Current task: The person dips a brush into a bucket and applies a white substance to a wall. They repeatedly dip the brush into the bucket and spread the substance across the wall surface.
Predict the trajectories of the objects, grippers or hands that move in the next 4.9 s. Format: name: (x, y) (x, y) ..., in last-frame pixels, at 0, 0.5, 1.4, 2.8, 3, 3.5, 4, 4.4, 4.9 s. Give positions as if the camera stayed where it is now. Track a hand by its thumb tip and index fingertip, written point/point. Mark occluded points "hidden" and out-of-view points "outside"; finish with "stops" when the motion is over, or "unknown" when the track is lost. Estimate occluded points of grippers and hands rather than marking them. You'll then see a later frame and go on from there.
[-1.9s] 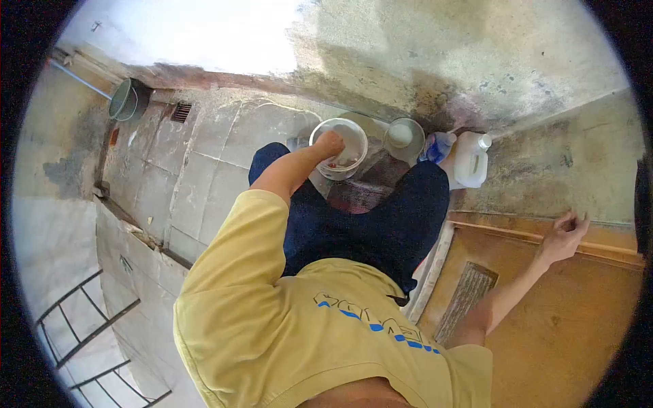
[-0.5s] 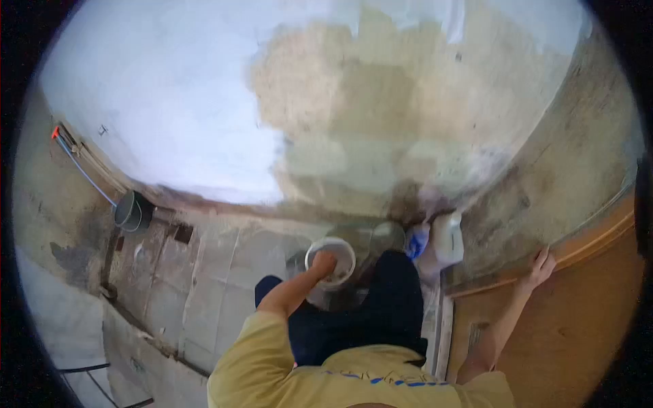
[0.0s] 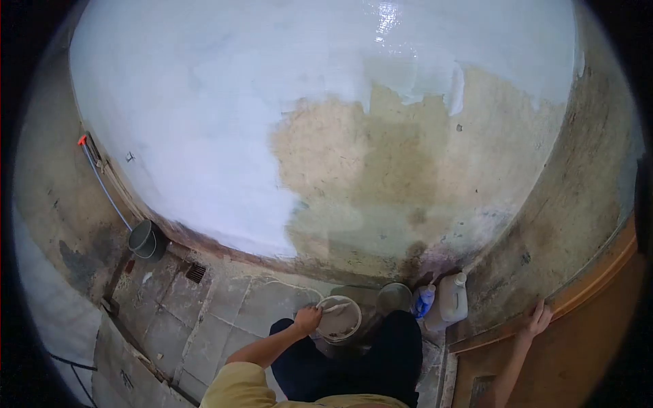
wide paint brush: (330, 308) (327, 310) (456, 78) (347, 58) (288, 59) (206, 83) (439, 49) (338, 23) (169, 92)
left hand: (320, 312)/(318, 309) (312, 317)/(309, 313) (436, 74)/(438, 64) (322, 57)/(318, 50) (262, 62)/(260, 56) (187, 91)/(185, 87) (420, 44)/(413, 33) (318, 21)/(312, 13) (156, 94)/(154, 94)

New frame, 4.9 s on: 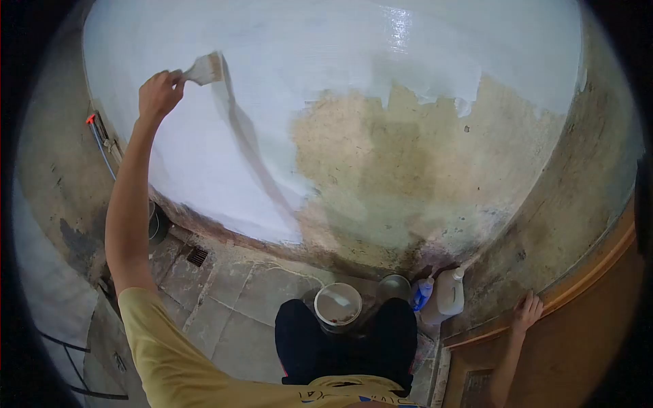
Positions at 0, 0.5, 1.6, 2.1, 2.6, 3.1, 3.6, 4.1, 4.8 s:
wide paint brush: (198, 71) (393, 55) (371, 69) (236, 87) (239, 113) (230, 89) (262, 72) (248, 172) (340, 305)
left hand: (184, 73)/(182, 72) (369, 53)/(362, 46) (350, 67)/(346, 62) (219, 92)/(216, 87) (220, 120)/(216, 116) (212, 95)/(209, 94) (242, 77)/(235, 76) (232, 183)/(228, 184) (333, 303)/(331, 302)

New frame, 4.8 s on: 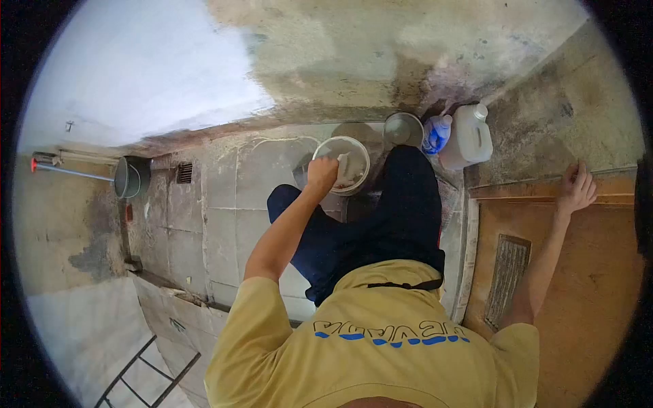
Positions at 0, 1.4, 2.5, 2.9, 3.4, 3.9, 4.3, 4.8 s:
wide paint brush: (342, 166) (329, 161) hidden hidden hidden hidden hidden hidden
left hand: (333, 166)/(330, 165) (323, 176)/(316, 182) unknown

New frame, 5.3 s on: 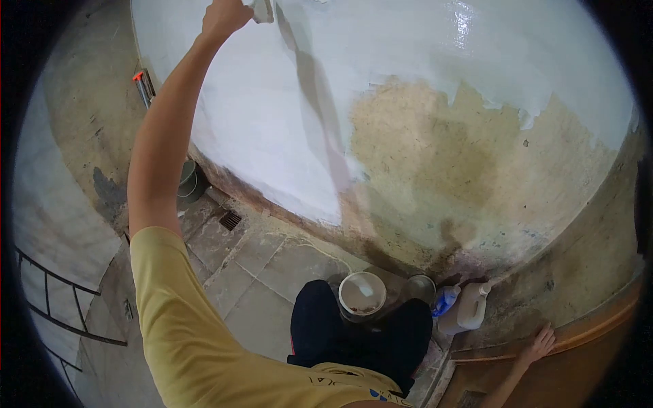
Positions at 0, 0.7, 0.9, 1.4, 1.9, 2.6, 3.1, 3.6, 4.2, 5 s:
wide paint brush: (260, 9) (292, 1) (296, 2) (321, 9) (331, 20) (336, 2) (293, 8) (239, 24) outside (301, 17)
left hand: (246, 6)/(231, 8) (280, 6)/(274, 6) (283, 14)/(279, 14) (309, 26)/(307, 24) (310, 39)/(308, 39) outside/(295, 6) (271, 6)/(266, 13) (226, 20)/(217, 24) (241, 15)/(240, 22) (297, 24)/(296, 45)

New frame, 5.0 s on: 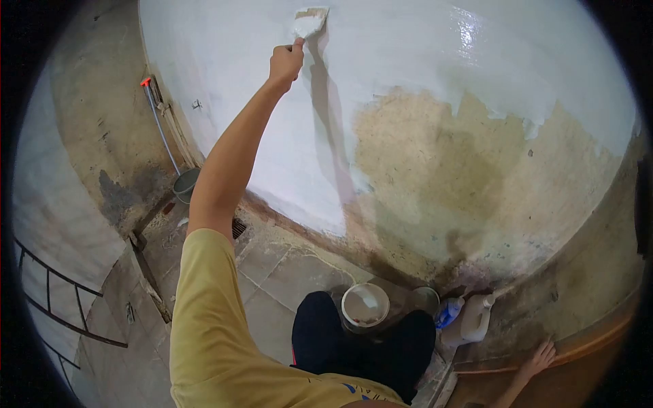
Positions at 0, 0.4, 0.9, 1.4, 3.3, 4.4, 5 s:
wide paint brush: (305, 28) (308, 20) hidden hidden hidden (321, 120) (221, 92)
left hand: (301, 35)/(300, 55) (298, 21)/(285, 37) unknown

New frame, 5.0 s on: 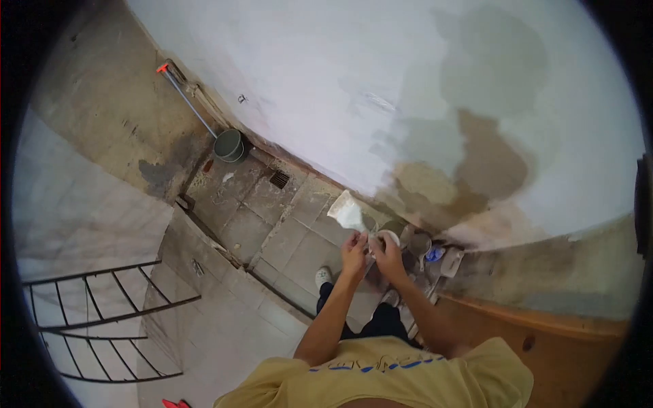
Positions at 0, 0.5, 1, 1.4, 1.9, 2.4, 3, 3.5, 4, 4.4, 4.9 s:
wide paint brush: (351, 217) (349, 169) (373, 111) (380, 113) (413, 130) (387, 129) (383, 130) (380, 132) (377, 132) (375, 131) (375, 125)
left hand: (365, 231)/(364, 236) (318, 223)/(324, 229) (255, 265)/(259, 270) (265, 254)/(270, 258) (270, 244)/(273, 248) (273, 256)/(276, 259) (344, 198)/(343, 200) (285, 209)/(287, 216) (282, 206)/(285, 212) (285, 200)/(288, 207) (281, 208)/(286, 213)
right hand: (373, 239)/(376, 234) (363, 187)/(369, 186) (379, 125)/(385, 122) (387, 128)/(394, 125) (426, 151)/(431, 147) (398, 154)/(401, 150) (378, 146)/(380, 144) (377, 140)/(376, 140) (372, 138)/(371, 140) (368, 140)/(361, 147) (370, 134)/(359, 143)

